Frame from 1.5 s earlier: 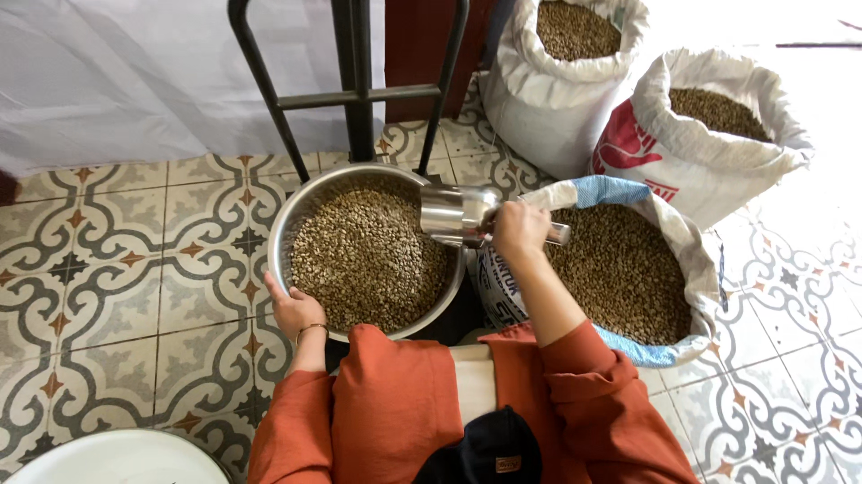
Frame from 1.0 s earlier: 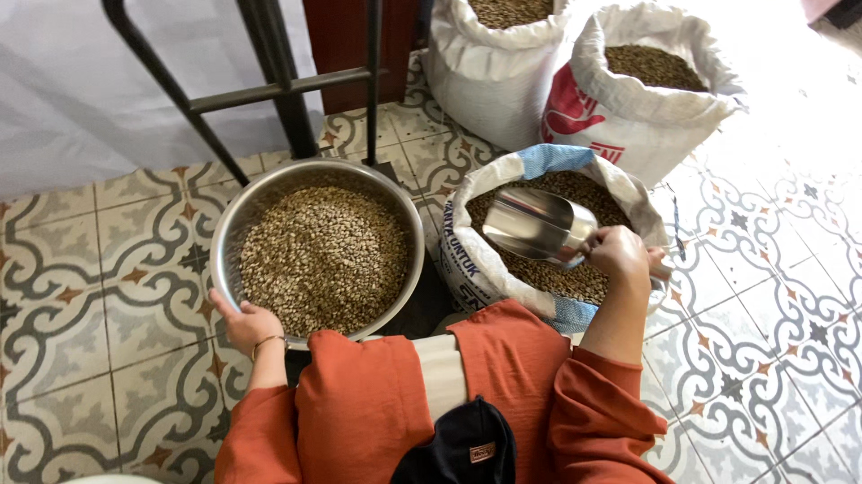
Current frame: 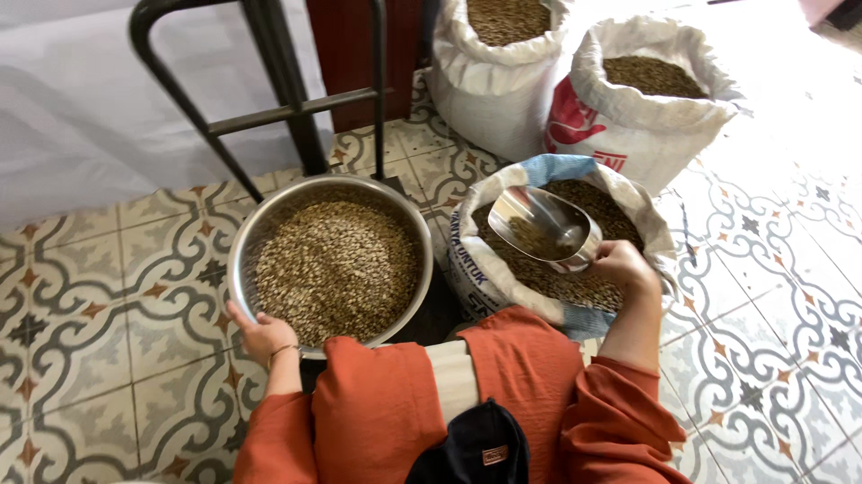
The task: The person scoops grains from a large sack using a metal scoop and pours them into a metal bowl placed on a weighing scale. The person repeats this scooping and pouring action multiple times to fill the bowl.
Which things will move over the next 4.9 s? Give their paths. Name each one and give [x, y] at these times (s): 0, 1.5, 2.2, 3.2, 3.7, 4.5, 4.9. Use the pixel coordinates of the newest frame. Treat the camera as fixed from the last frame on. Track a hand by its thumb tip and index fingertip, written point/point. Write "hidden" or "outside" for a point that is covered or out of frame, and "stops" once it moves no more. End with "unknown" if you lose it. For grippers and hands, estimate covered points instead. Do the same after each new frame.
metal scoop: [554, 231] [549, 237] [560, 228] [470, 203] [555, 246] [555, 231] [459, 220]
right hand: [591, 267]/[584, 262] [577, 254]/[578, 252] [592, 267]/[593, 260] [518, 218]/[522, 220] [595, 278]/[598, 272] [585, 272]/[587, 263] [493, 242]/[496, 233]

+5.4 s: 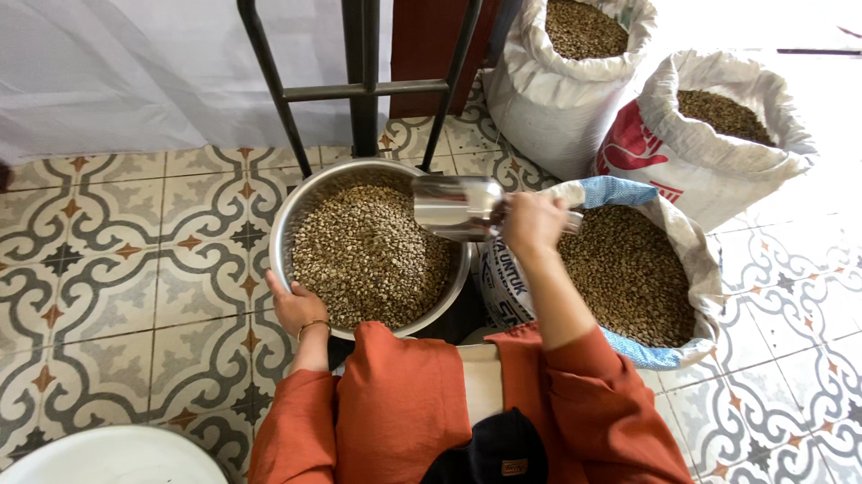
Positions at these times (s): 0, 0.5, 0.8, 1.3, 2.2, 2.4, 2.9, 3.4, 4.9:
metal scoop: [471, 210] [594, 256] [600, 264] [577, 256] [469, 223] [441, 218] [581, 236] [576, 257] [490, 211]
right hand: [516, 210]/[510, 217] [619, 291]/[629, 272] [625, 306]/[635, 284] [604, 292]/[610, 282] [512, 235]/[515, 234] [475, 223]/[477, 224] [617, 266]/[618, 256] [604, 285]/[604, 281] [541, 233]/[534, 238]

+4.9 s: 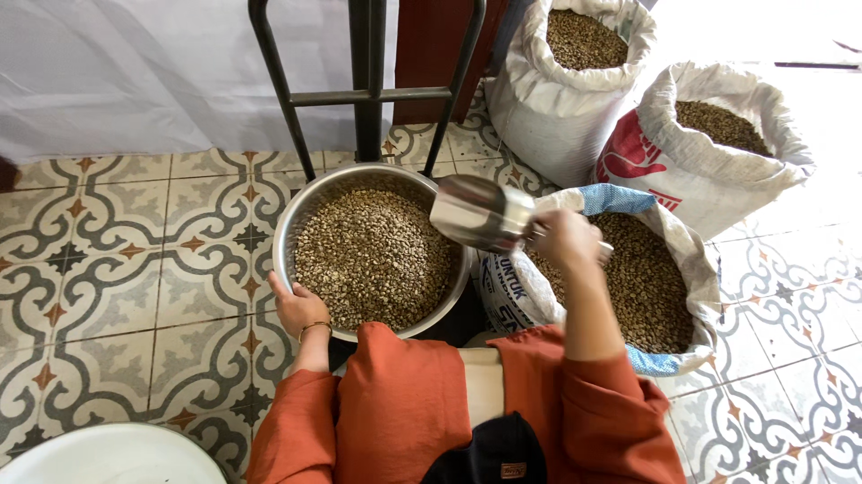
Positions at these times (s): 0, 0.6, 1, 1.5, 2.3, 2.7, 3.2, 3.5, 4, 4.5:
metal scoop: [493, 216] [598, 283] [574, 264] [577, 250] [514, 217] [612, 283] [570, 256] [597, 268] [506, 229] [512, 217]
right hand: [544, 239]/[537, 243] [623, 318]/[628, 306] [599, 300]/[604, 299] [608, 289]/[610, 282] [553, 249]/[553, 246] [640, 318]/[645, 306] [594, 290]/[600, 285] [619, 309]/[620, 297] [543, 245]/[546, 240] [554, 240]/[551, 229]

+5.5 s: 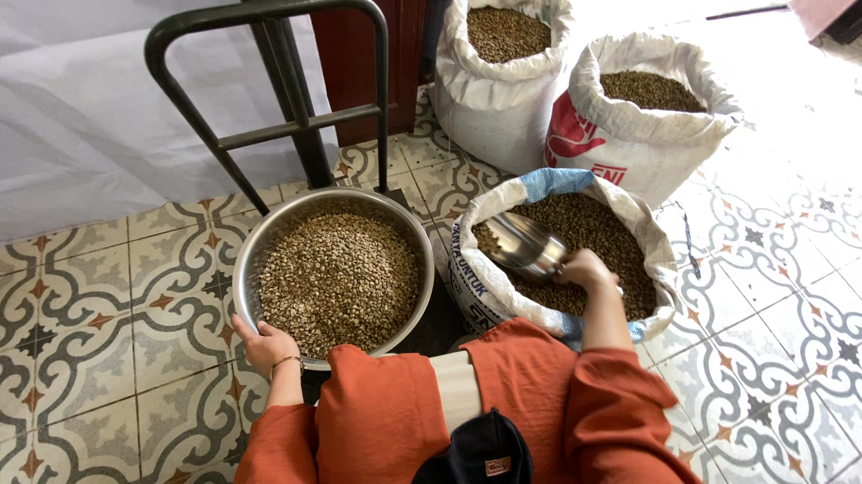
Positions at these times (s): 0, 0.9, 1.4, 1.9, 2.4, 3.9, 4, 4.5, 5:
metal scoop: [531, 250] [403, 240] [472, 224] [565, 259] [540, 251] [534, 240] [560, 254] [535, 252] [543, 247]
right hand: [559, 273]/[564, 273] [441, 241]/[442, 244] [507, 248]/[508, 247] [587, 297]/[592, 293] [570, 282]/[576, 275] [574, 261]/[570, 250] [585, 277]/[586, 263] [567, 274]/[570, 271] [569, 283]/[573, 276]

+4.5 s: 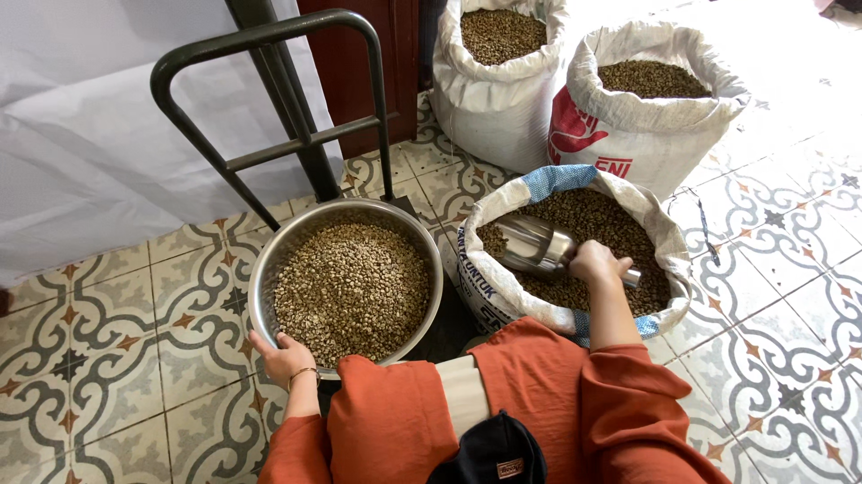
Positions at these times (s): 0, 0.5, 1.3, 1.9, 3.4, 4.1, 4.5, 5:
metal scoop: [541, 247] [548, 242] [431, 234] [569, 255] [406, 244] [565, 251] [537, 245] [525, 235]
right hand: [576, 268]/[579, 265] [577, 276]/[580, 270] [474, 226]/[470, 230] [602, 266]/[607, 264] [438, 235]/[441, 238] [596, 270]/[601, 269] [563, 253]/[571, 257] [561, 256]/[561, 252]

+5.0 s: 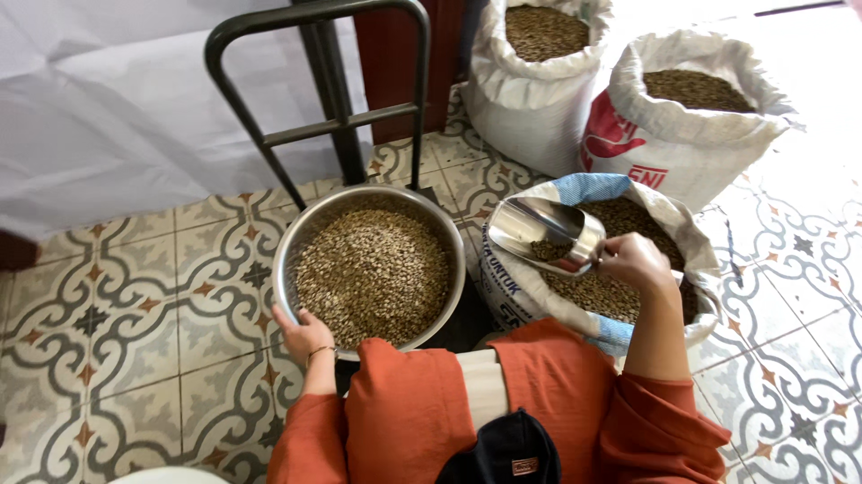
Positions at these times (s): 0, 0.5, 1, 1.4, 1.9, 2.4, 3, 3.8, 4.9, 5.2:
metal scoop: [555, 238] [549, 239] [491, 253] [520, 247] [645, 293] [597, 273] [489, 246] [391, 292] [352, 280] [395, 301]
right hand: [590, 263]/[590, 259] [583, 268]/[588, 262] [545, 259]/[546, 254] [571, 264]/[564, 262] [699, 308]/[691, 305] [653, 295]/[636, 291] [533, 259]/[529, 253] [432, 271]/[428, 270] [384, 291]/[397, 287] [427, 311]/[434, 299]

